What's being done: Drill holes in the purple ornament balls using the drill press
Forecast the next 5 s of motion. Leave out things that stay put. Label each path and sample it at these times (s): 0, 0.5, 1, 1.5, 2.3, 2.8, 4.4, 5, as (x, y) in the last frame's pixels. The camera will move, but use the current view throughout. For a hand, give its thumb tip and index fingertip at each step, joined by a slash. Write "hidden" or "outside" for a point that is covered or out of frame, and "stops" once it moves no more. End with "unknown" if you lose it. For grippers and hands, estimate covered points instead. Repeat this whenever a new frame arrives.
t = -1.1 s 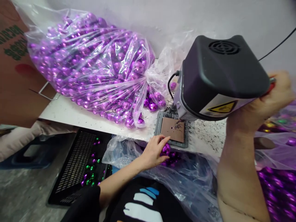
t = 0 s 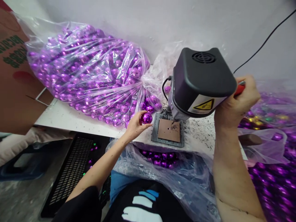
drill press lever with red grip: (239, 88) (239, 88) (239, 87) (241, 91) (220, 133) (219, 135) (214, 136) (244, 95)
purple ornament ball: (147, 118) (164, 125) (169, 126) stops
left hand: (152, 124)/(148, 112) (167, 123)/(166, 123) (172, 130)/(171, 120) (174, 132)/(172, 122) stops
right hand: (238, 73)/(229, 89) (235, 73)/(228, 88) (238, 71)/(229, 88) (240, 76)/(228, 91) (208, 128)/(210, 125) (208, 126)/(205, 128) (205, 131)/(203, 128) (234, 87)/(226, 94)

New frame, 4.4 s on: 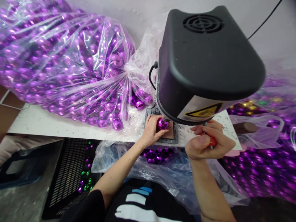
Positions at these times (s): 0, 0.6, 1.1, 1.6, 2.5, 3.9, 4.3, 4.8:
drill press lever with red grip: (212, 141) (259, 88) (253, 76) (251, 77) (252, 76) (255, 75) (257, 90) (224, 139)
purple ornament ball: (117, 123) (117, 123) (117, 123) (117, 123) (134, 126) (163, 126) stops
left hand: (167, 129)/(164, 119) (167, 129)/(162, 118) (143, 145)/(141, 132) (124, 120)/(124, 116) (133, 121)/(138, 113) (167, 127)/(164, 118) stops
right hand: (200, 134)/(198, 130) (247, 76)/(230, 86) (235, 57)/(230, 74) (229, 60)/(228, 75) (246, 53)/(233, 76) (247, 52)/(233, 75) (249, 74)/(231, 87) (208, 128)/(213, 125)

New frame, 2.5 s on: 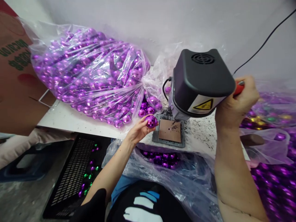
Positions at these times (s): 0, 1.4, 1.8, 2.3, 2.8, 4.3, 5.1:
drill press lever with red grip: (239, 88) (240, 88) (242, 97) (223, 131) (217, 136) (239, 90) (238, 89)
purple ornament ball: (151, 121) (171, 127) (171, 128) (171, 128) (171, 129) hidden hidden
left hand: (148, 120)/(151, 115) (175, 131)/(172, 123) (176, 131)/(173, 123) (176, 131)/(173, 123) (176, 131)/(173, 122) (169, 161)/(170, 143) (144, 114)/(148, 111)
right hand: (232, 74)/(227, 88) (232, 74)/(227, 87) (234, 86)/(226, 95) (211, 125)/(214, 121) (206, 130)/(207, 127) (228, 79)/(229, 88) (231, 77)/(226, 88)

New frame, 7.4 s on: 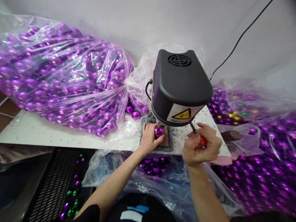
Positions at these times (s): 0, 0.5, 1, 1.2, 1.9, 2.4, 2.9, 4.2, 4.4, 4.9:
drill press lever with red grip: (202, 141) (197, 144) (188, 140) (209, 136) (216, 93) (216, 93) (216, 92) (217, 93) (217, 93) (216, 124)
purple ornament ball: (136, 115) (136, 115) (136, 115) (136, 115) (136, 115) (136, 115) (146, 131) (159, 130) stops
left hand: (161, 134)/(159, 127) (161, 134)/(158, 127) (162, 135)/(158, 128) (162, 134)/(159, 128) (137, 150)/(137, 141) (138, 118)/(137, 111) (145, 126)/(147, 127) (162, 134)/(159, 128) stops
right hand: (191, 134)/(193, 133) (187, 136)/(187, 133) (182, 137)/(183, 133) (198, 126)/(194, 122) (204, 80)/(204, 93) (205, 79)/(204, 93) (205, 78)/(205, 92) (207, 77)/(206, 94) (209, 76)/(205, 94) (205, 113)/(202, 117)

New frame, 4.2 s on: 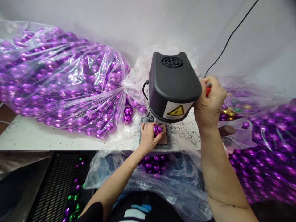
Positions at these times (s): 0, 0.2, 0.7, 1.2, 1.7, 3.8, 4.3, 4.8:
drill press lever with red grip: (208, 90) (207, 90) (209, 119) (198, 137) (193, 139) hidden (209, 91) (210, 91)
right hand: (198, 76)/(199, 91) (199, 76)/(198, 91) (198, 109)/(196, 113) (187, 131)/(188, 127) (185, 134)/(184, 130) unknown

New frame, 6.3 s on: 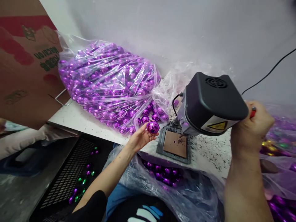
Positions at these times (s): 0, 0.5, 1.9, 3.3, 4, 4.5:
drill press lever with red grip: (253, 113) (253, 113) (253, 112) (251, 141) (232, 156) (224, 158)
purple ornament ball: (153, 127) (159, 136) (176, 139) stops
left hand: (148, 123)/(155, 123) (156, 130)/(163, 132) (180, 145)/(177, 133) (182, 144)/(179, 134) stops
right hand: (240, 101)/(235, 111) (243, 99)/(235, 110) (246, 97)/(239, 111) (239, 130)/(233, 131) (219, 148)/(218, 144) (211, 148)/(209, 147)

